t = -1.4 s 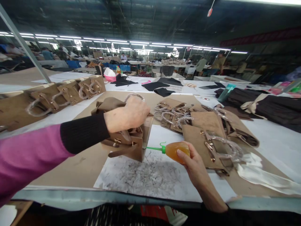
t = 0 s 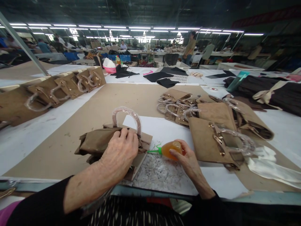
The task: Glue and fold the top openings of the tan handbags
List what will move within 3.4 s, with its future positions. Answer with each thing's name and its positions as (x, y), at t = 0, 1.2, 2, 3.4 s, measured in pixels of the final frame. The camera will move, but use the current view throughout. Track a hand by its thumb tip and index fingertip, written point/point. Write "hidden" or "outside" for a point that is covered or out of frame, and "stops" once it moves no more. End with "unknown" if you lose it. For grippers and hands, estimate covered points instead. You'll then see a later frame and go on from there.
amber glue bottle with green nozzle: (172, 151) (169, 167) (170, 174) (169, 162)
left hand: (129, 144)/(132, 139) (127, 150)/(131, 145) (127, 150)/(130, 145) (125, 144)/(131, 136)
right hand: (171, 149)/(174, 143) (170, 164)/(171, 157) (173, 170)/(171, 164) (169, 160)/(173, 153)

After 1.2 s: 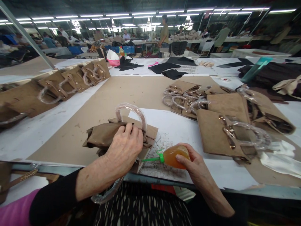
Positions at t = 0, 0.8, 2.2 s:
amber glue bottle with green nozzle: (175, 157) (176, 164) (175, 153)
tan handbag with wrapped handles: (120, 141) (120, 142) (120, 135)
left hand: (133, 140)/(136, 135) (133, 140)/(136, 136) (131, 134)/(136, 127)
right hand: (176, 154)/(177, 148) (179, 160)/(177, 154) (175, 151)/(179, 144)

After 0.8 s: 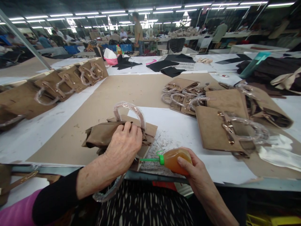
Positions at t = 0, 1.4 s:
amber glue bottle with green nozzle: (176, 161) (175, 150)
tan handbag with wrapped handles: (120, 141) (120, 133)
left hand: (132, 138)/(135, 134) (130, 133)/(136, 125)
right hand: (179, 157)/(177, 151) (175, 148)/(179, 141)

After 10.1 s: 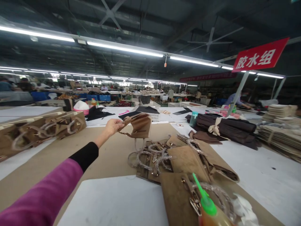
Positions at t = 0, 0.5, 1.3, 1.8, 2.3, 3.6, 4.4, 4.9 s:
amber glue bottle with green nozzle: hidden (165, 224) (131, 163) (137, 165) (132, 169) outside outside outside
tan handbag with wrapped handles: (140, 126) (95, 217) outside outside outside outside outside outside
left hand: (124, 125)/(123, 126) (55, 204)/(60, 196) (97, 219)/(98, 217) (102, 224)/(110, 212) unknown

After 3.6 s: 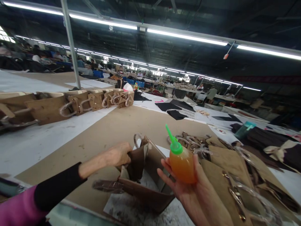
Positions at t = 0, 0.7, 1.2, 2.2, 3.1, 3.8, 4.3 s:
amber glue bottle with green nozzle: (182, 164) (187, 162) (184, 166) (219, 177) (213, 174) (208, 178) (207, 176)
left hand: (127, 162)/(128, 161) (140, 146)/(137, 144) (142, 150)/(142, 150) (161, 151)/(163, 151) (161, 155)/(160, 154) stops
right hand: (194, 153)/(178, 152) (197, 152)/(181, 153) (197, 155)/(182, 154) (220, 183)/(225, 166) (212, 177)/(218, 164) (207, 181)/(212, 166) (208, 179)/(211, 165)

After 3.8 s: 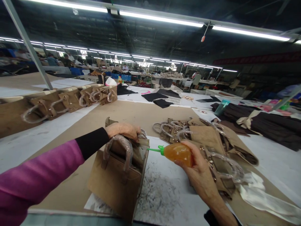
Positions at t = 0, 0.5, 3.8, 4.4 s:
amber glue bottle with green nozzle: (178, 154) (178, 153) (171, 170) (161, 163)
tan handbag with wrapped handles: (119, 173) (120, 171) (116, 149) (109, 169)
left hand: (138, 143)/(138, 142) (138, 143)/(139, 143) (126, 133)/(129, 136) (122, 150)/(127, 148)
right hand: (177, 157)/(182, 143) (178, 155)/(182, 142) (171, 171)/(175, 163) (159, 164)/(164, 155)

